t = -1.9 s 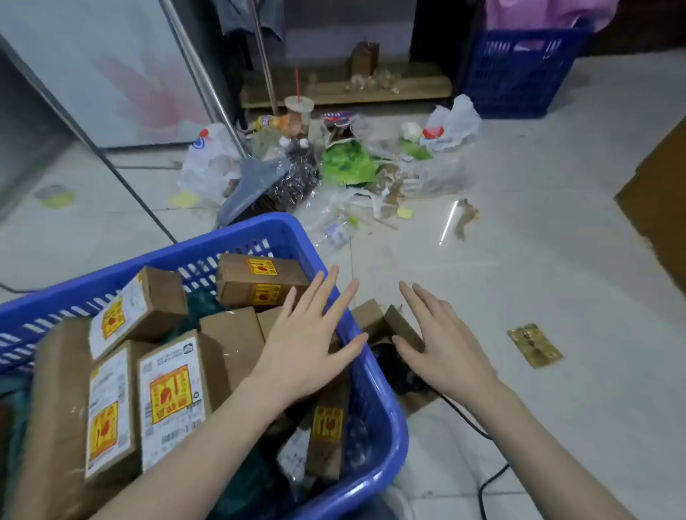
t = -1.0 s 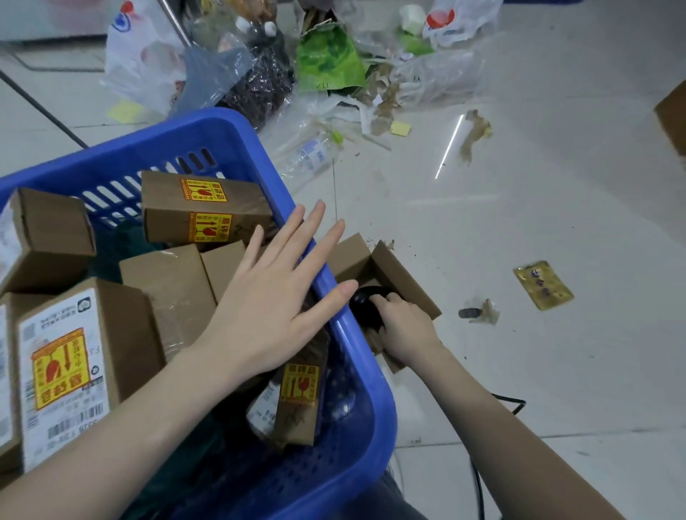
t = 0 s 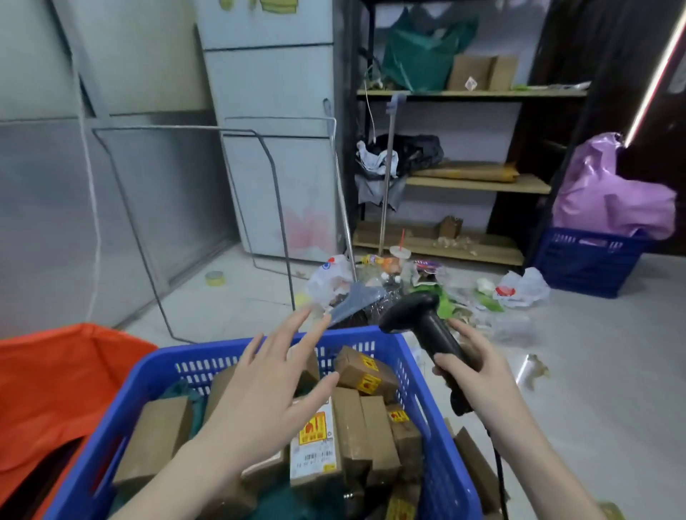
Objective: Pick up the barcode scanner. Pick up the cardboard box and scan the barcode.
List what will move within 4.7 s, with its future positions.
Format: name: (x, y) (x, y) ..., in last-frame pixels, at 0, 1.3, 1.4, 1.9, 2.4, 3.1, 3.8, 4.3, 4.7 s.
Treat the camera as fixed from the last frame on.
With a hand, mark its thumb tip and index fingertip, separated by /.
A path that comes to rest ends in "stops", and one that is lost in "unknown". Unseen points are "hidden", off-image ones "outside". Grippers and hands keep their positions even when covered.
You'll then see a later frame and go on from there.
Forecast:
black barcode scanner: (432, 335) (344, 387) (344, 396) (338, 401) (350, 354) (342, 345) (337, 361) (333, 359) (328, 349)
cardboard box with fragile sticker: (318, 434) (318, 434) (318, 434) (314, 430) (304, 369) (283, 353) (272, 343) (257, 334) (250, 342)
left hand: (337, 373)/(331, 307) (301, 414)/(288, 390) (297, 422)/(290, 402) (299, 412)/(294, 401) (294, 391)/(285, 359) (255, 337)/(241, 317) (225, 311)/(259, 310) (244, 323)/(257, 311) (227, 314)/(256, 329)
right hand: (436, 355)/(440, 314) (333, 378)/(325, 385) (333, 386)/(325, 394) (329, 387)/(317, 398) (350, 341)/(335, 349) (334, 334)/(337, 328) (316, 351)/(319, 346) (313, 348)/(313, 345) (309, 353)/(313, 349)

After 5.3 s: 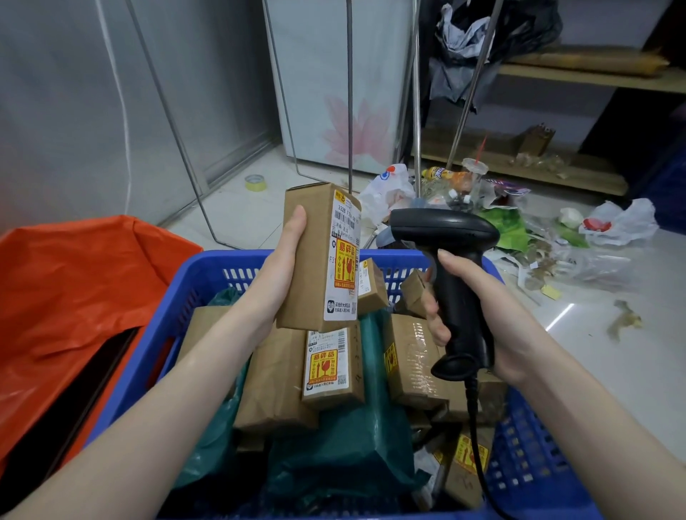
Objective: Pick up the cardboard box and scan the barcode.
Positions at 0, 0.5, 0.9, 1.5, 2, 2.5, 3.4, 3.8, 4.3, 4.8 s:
black barcode scanner: (457, 283) (456, 284) (455, 288) (448, 284) (431, 298) (471, 327) (444, 330) (454, 290) (461, 278) (449, 281)
cardboard box with fragile sticker: (322, 257) (325, 261) (324, 263) (336, 273) (369, 300) (420, 335) (403, 355) stops
narrow cardboard box with fragile sticker: (332, 365) (332, 365) (332, 365) (332, 365) (332, 365) (332, 365) (354, 354) (367, 303) (416, 262) (393, 267)
left hand: (300, 209)/(334, 238) (306, 215)/(337, 248) (305, 215)/(337, 243) (312, 223)/(343, 253) (331, 263)/(357, 280) (352, 336)/(331, 316) (366, 381)/(327, 325) (380, 330)/(331, 279) (421, 316)/(365, 239) (365, 249)/(369, 262)
right hand: (435, 257)/(423, 285) (435, 257)/(424, 286) (432, 264)/(428, 294) (415, 270)/(416, 286) (384, 312)/(407, 283) (424, 337)/(459, 310) (415, 330)/(429, 318) (422, 281)/(434, 268) (408, 271)/(428, 253) (399, 288)/(418, 262)

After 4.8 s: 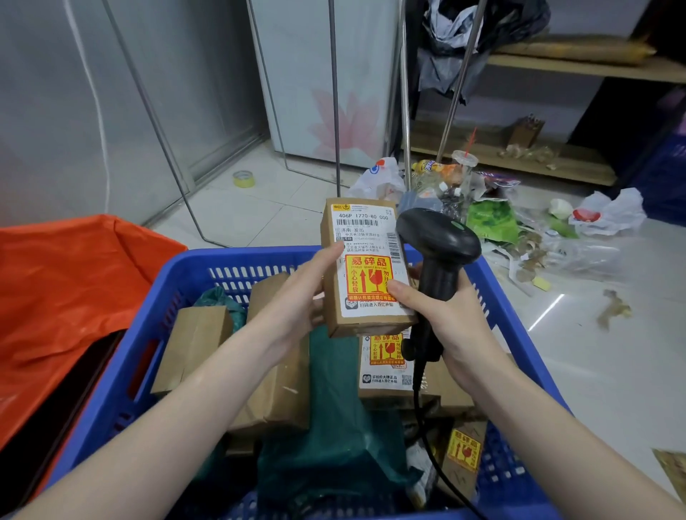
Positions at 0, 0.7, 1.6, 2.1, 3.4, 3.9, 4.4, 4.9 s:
black barcode scanner: (437, 277) (453, 270) (448, 280) (449, 281) (392, 312) (365, 335) (363, 340) (401, 272)
narrow cardboard box with fragile sticker: (364, 267) (333, 248) (332, 249) (331, 249) (335, 321) (322, 357) (320, 363) (322, 367)
cardboard box with fragile sticker and handwritten number: (359, 287) (359, 287) (359, 287) (359, 287) (359, 287) (359, 287) (359, 287) (326, 266)
left hand: (350, 245)/(355, 258) (340, 246)/(318, 226) (345, 249)/(313, 226) (343, 249)/(309, 225) (320, 301)/(300, 302) (319, 344)/(302, 329) (322, 346)/(316, 345) (324, 276)/(310, 262)
right hand: (385, 285)/(405, 257) (432, 245)/(420, 260) (419, 252)/(419, 273) (416, 254)/(419, 279) (364, 288)/(366, 289) (337, 315)/(338, 317) (336, 322)/(338, 324) (368, 274)/(382, 265)

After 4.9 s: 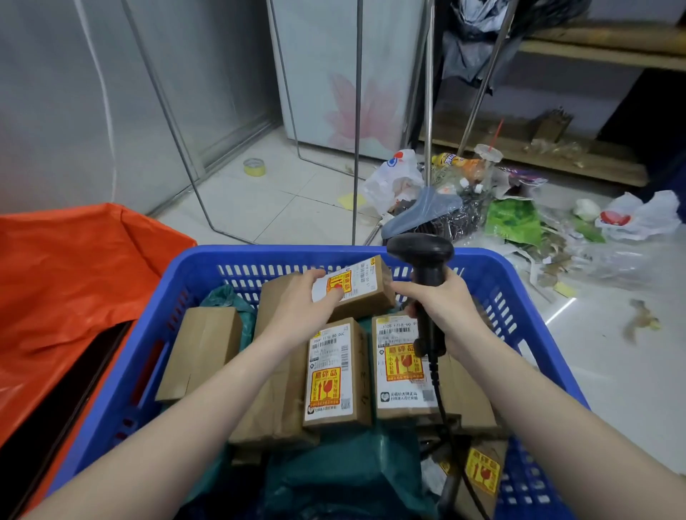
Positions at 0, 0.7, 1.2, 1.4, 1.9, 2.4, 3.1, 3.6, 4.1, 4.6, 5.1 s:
black barcode scanner: (428, 284) (400, 263) (450, 238) (487, 244) (526, 251) (489, 265) (481, 271) (485, 296) (483, 300) (486, 299) (463, 283)
cardboard box with fragile sticker and handwritten number: (354, 287) (358, 284) (375, 250) (401, 266) (418, 311) (370, 281) (353, 267) (334, 257) (339, 260) (338, 258) (334, 254)
left hand: (342, 285)/(326, 267) (340, 272)/(326, 277) (339, 224)/(309, 218) (362, 244)/(333, 228) (398, 332)/(384, 298) (377, 279)/(369, 265) (368, 278)/(325, 247) (356, 267)/(307, 234) (360, 269)/(311, 237) (357, 267)/(310, 235) (347, 269)/(307, 223)
right hand: (391, 285)/(406, 275) (373, 266)/(386, 251) (412, 237)/(429, 218) (445, 237)/(464, 214) (479, 243)/(494, 222) (440, 264)/(448, 243) (439, 260)/(446, 260) (454, 262)/(443, 290) (448, 267)/(443, 297) (451, 262)/(446, 292) (433, 257)/(420, 272)

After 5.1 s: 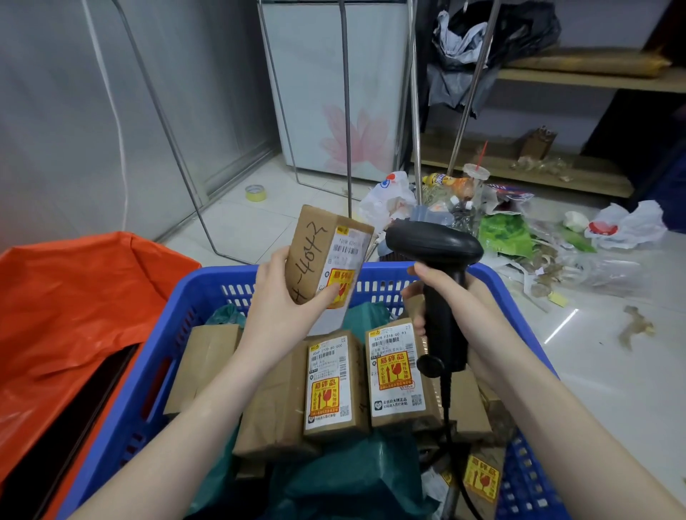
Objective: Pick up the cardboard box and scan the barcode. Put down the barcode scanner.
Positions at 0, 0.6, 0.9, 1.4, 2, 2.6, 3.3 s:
black barcode scanner: (441, 289) (422, 283) (421, 287) (420, 291) (481, 269) outside (647, 405)
cardboard box with fragile sticker and handwritten number: (326, 268) (364, 293) (366, 298) (363, 307) (351, 312) stops
left hand: (338, 281)/(302, 241) (361, 273)/(351, 258) (363, 278)/(358, 279) (353, 294)/(343, 277) (380, 257)/(368, 231) (588, 347)/(584, 317) (614, 379)/(606, 365)
right hand: (412, 266)/(404, 282) (402, 263)/(401, 266) (400, 267)/(399, 273) (401, 271)/(398, 280) (455, 245)/(458, 256) outside (638, 414)/(638, 396)

